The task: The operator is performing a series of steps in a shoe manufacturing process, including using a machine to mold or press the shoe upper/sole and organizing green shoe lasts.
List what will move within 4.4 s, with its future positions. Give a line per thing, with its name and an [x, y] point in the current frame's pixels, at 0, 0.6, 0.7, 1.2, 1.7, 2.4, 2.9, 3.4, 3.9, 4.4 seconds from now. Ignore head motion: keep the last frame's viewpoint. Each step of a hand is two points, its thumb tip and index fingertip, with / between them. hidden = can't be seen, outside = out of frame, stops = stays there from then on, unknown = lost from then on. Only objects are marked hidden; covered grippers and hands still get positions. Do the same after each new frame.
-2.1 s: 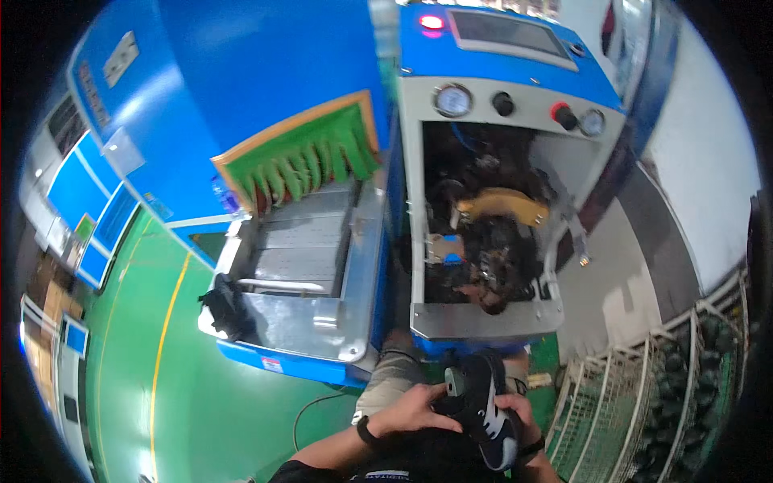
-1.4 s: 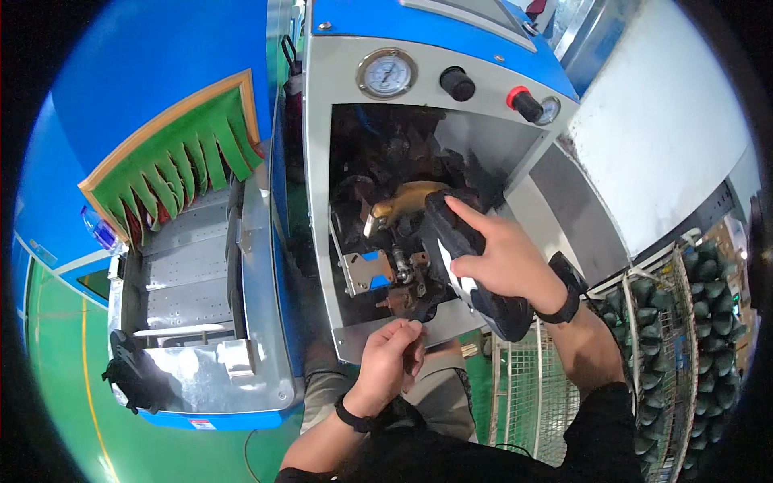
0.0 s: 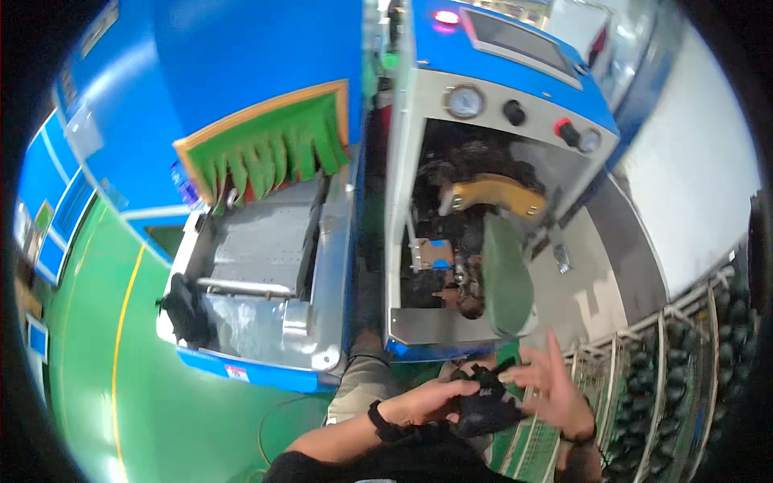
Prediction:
black sneaker with white side markings: [486, 405] [465, 410] [460, 405] [475, 415] [412, 389] [179, 330] hidden hidden hidden hidden
black sneaker with white side markings: [184, 310] [184, 310] [184, 310] [184, 310] [184, 310] [201, 324] hidden hidden hidden hidden
black sneaker with white side markings: hidden hidden hidden hidden hidden hidden hidden hidden [302, 188] [284, 193]
green shoe last: [507, 275] [573, 394] [589, 449] outside hidden hidden hidden hidden hidden hidden
left hand: [473, 383]/[486, 393] [440, 411]/[441, 408] [435, 396]/[437, 394] [467, 404]/[456, 401] [360, 388]/[359, 374] [201, 357]/[188, 350] unknown
right hand: [521, 398]/[534, 334] [553, 424]/[582, 397] [562, 465]/[588, 455] outside [593, 466]/[604, 470] [484, 358]/[484, 350] [408, 396]/[400, 389] [419, 401]/[415, 392] [464, 397]/[464, 395] [456, 396]/[454, 394]

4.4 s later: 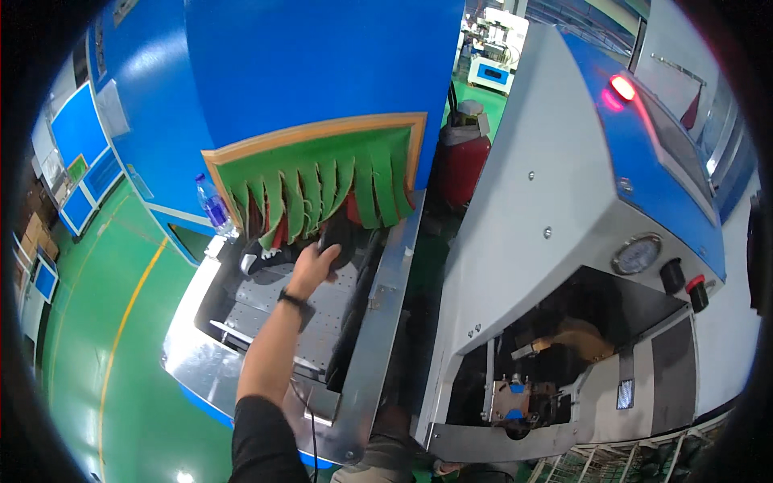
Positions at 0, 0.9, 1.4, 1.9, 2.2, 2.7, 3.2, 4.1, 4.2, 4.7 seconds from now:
black sneaker with white side markings: [336, 239] outside [574, 461] [583, 411] [576, 399] [591, 405] outside outside outside outside
green shoe last: hidden hidden [558, 449] hidden hidden hidden [563, 428] hidden hidden hidden
left hand: [339, 247]/[336, 255] outside/[448, 481] outside outside outside outside outside outside outside outside
right hand: outside outside/[533, 474] [587, 475]/[613, 420] [570, 403]/[587, 344] [568, 382]/[597, 334] [555, 435]/[602, 397] outside unknown

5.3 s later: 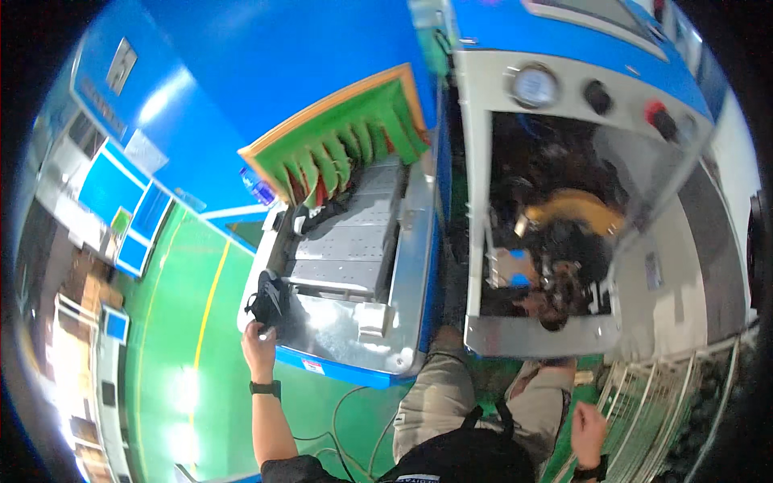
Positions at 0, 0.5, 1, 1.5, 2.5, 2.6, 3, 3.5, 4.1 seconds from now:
black sneaker with white side markings: [319, 215] [322, 217] [382, 278] [515, 423] [601, 269] [606, 268] [619, 264] [624, 364] [510, 429]
green shoe last: hidden hidden [370, 237] [483, 404] hidden hidden hidden [592, 279] [583, 287]
left hand: [271, 332]/[261, 326] [327, 228]/[303, 224] [350, 325]/[376, 314] [490, 447]/[500, 399] [536, 329]/[544, 337] [531, 325]/[540, 333] [550, 343]/[556, 355] [551, 387]/[575, 377] [490, 438]/[492, 423]
right hand: [578, 413]/[581, 405] [548, 407]/[547, 398] [484, 393]/[496, 359] [519, 423]/[523, 377] [591, 260]/[590, 201] [587, 250]/[585, 193] [601, 240]/[614, 184] [594, 409]/[627, 381] [572, 317]/[580, 258]

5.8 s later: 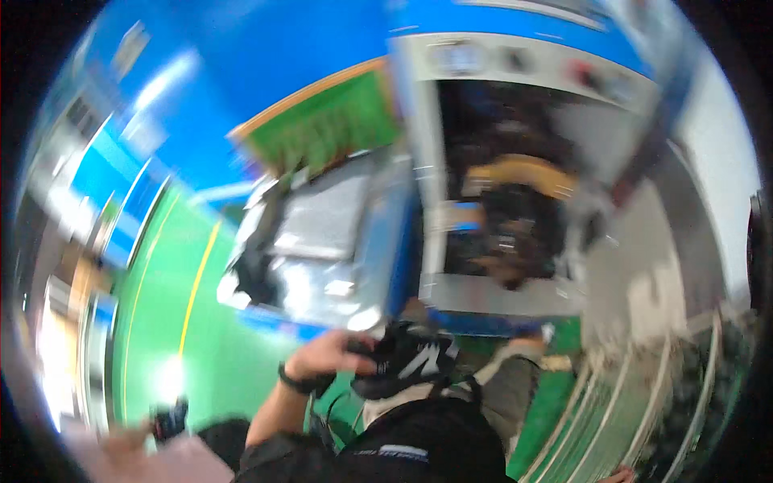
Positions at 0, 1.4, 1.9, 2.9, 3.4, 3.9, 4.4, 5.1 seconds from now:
black sneaker with white side markings: [255, 272] outside hidden hidden hidden hidden hidden hidden
black sneaker with white side markings: [405, 360] outside hidden hidden hidden hidden hidden hidden
black sneaker with white side markings: hidden hidden [284, 207] [284, 207] [296, 189] [324, 232] [418, 367] [415, 382]
green shoe last: hidden hidden hidden hidden hidden hidden [399, 305] [404, 349]
left hand: [372, 369]/[378, 353] outside outside [308, 232]/[302, 227] [304, 192]/[287, 185] [318, 258]/[329, 252] [422, 381]/[426, 362] [420, 393]/[418, 390]
right hand: [625, 476]/[629, 479] [439, 343]/[437, 334] [437, 364]/[436, 356] [469, 396]/[472, 398] [469, 371]/[473, 371] [458, 370]/[464, 362] [459, 319]/[435, 323] [453, 345]/[444, 341]

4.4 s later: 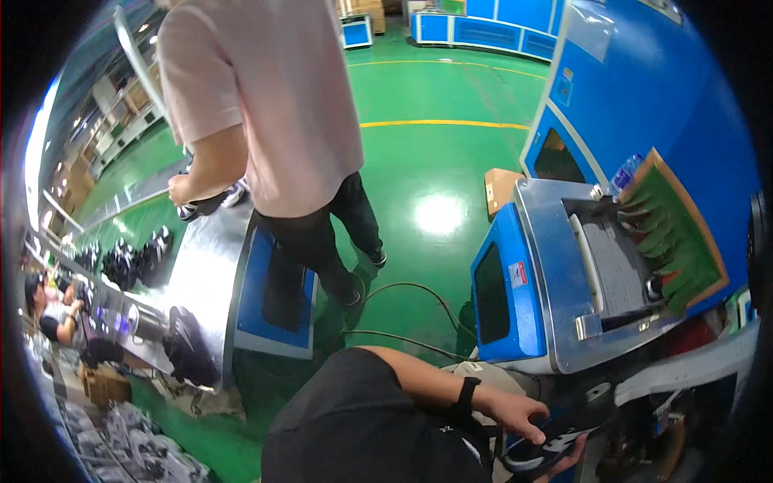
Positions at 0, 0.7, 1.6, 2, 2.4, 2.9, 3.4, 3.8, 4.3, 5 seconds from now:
black sneaker with white side markings: [558, 432] [523, 426] outside [656, 481] [661, 456] [667, 457] outside [580, 472] outside outside
green shoe last: [598, 392] [543, 401] hidden hidden hidden hidden [642, 473] [643, 473] outside hidden
left hand: [541, 438]/[539, 426] [510, 433]/[505, 427] [499, 473]/[494, 474] [595, 461]/[590, 462] [608, 445]/[605, 450] [594, 464]/[585, 469] [590, 471]/outside [552, 476]/[549, 457] [523, 464]/[522, 460] [487, 468]/[498, 467]
right hand: [577, 436]/[565, 416] [538, 433]/[532, 421] outside outside/[672, 477] [659, 453]/[682, 441] [665, 451]/[693, 448] outside outside/[644, 468] outside unknown

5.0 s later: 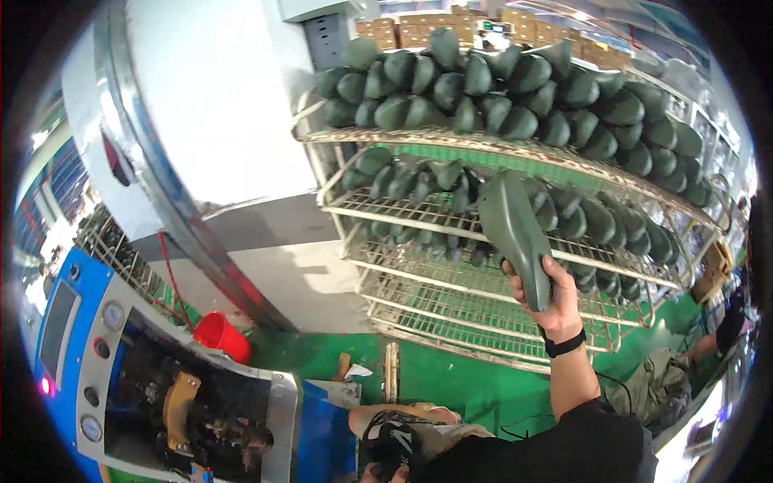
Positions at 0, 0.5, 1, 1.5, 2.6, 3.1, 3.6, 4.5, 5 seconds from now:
black sneaker with white side markings: [393, 447] [384, 460] [369, 481] outside hidden hidden hidden hidden hidden
left hand: [396, 471]/[383, 462] [390, 466]/[376, 466] outside outside unknown
right hand: [551, 254]/[524, 243] [398, 174]/[398, 168] [320, 321]/[317, 319] outside [357, 471]/[348, 468] [382, 470]/[371, 467] [381, 463]/[369, 460] [282, 463]/[285, 457] [283, 459]/[284, 450]

